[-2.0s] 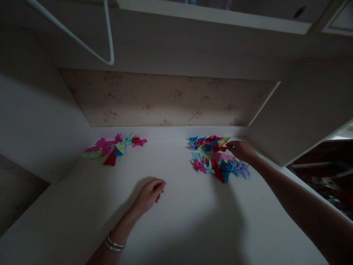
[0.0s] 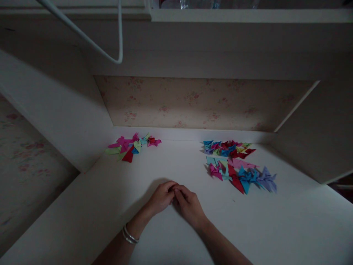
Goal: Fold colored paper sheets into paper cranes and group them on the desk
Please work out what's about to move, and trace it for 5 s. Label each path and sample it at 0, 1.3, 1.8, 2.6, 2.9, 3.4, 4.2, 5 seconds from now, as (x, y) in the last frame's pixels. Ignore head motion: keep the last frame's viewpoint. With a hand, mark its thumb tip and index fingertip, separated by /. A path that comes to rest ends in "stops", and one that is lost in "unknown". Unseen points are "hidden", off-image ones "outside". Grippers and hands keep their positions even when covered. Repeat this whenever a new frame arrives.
red folded paper triangle: (129, 156) (129, 154) (125, 153) (182, 181) (180, 180) stops
left hand: (175, 193)/(180, 192) (133, 159)/(128, 158) (125, 159)/(124, 162) (177, 184)/(179, 183) (173, 181)/(175, 182) (173, 181)/(175, 185) (173, 181)/(173, 186) (169, 177)/(174, 183)
right hand: (176, 189)/(170, 191) (176, 186)/(172, 187) (176, 187)/(172, 188) (191, 176)/(186, 179) (187, 178)/(185, 184) (185, 179)/(183, 186) stops

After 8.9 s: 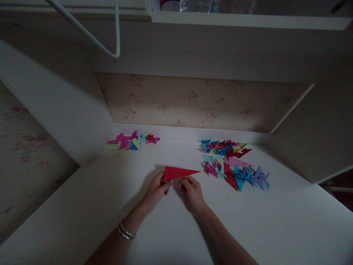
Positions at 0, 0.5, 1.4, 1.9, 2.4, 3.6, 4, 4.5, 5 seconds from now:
left hand: (174, 180)/(172, 179) (172, 177)/(171, 182) (172, 176)/(170, 183) (171, 176)/(170, 183) (172, 176)/(170, 182) (172, 176)/(170, 183) (172, 177)/(170, 183) (172, 178)/(170, 185) (162, 170)/(171, 180)

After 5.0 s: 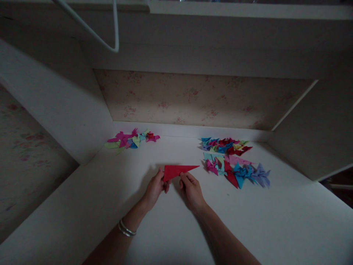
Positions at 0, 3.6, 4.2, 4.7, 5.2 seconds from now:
red folded paper triangle: (176, 171) (243, 162) stops
left hand: (162, 168)/(171, 178) (223, 147)/(223, 152) (181, 171)/(182, 176) (175, 178)/(179, 175) (174, 179)/(179, 176)
right hand: (182, 173)/(181, 183) (174, 189)/(169, 189) (173, 189)/(171, 195) (173, 182)/(173, 191) (173, 182)/(171, 189)

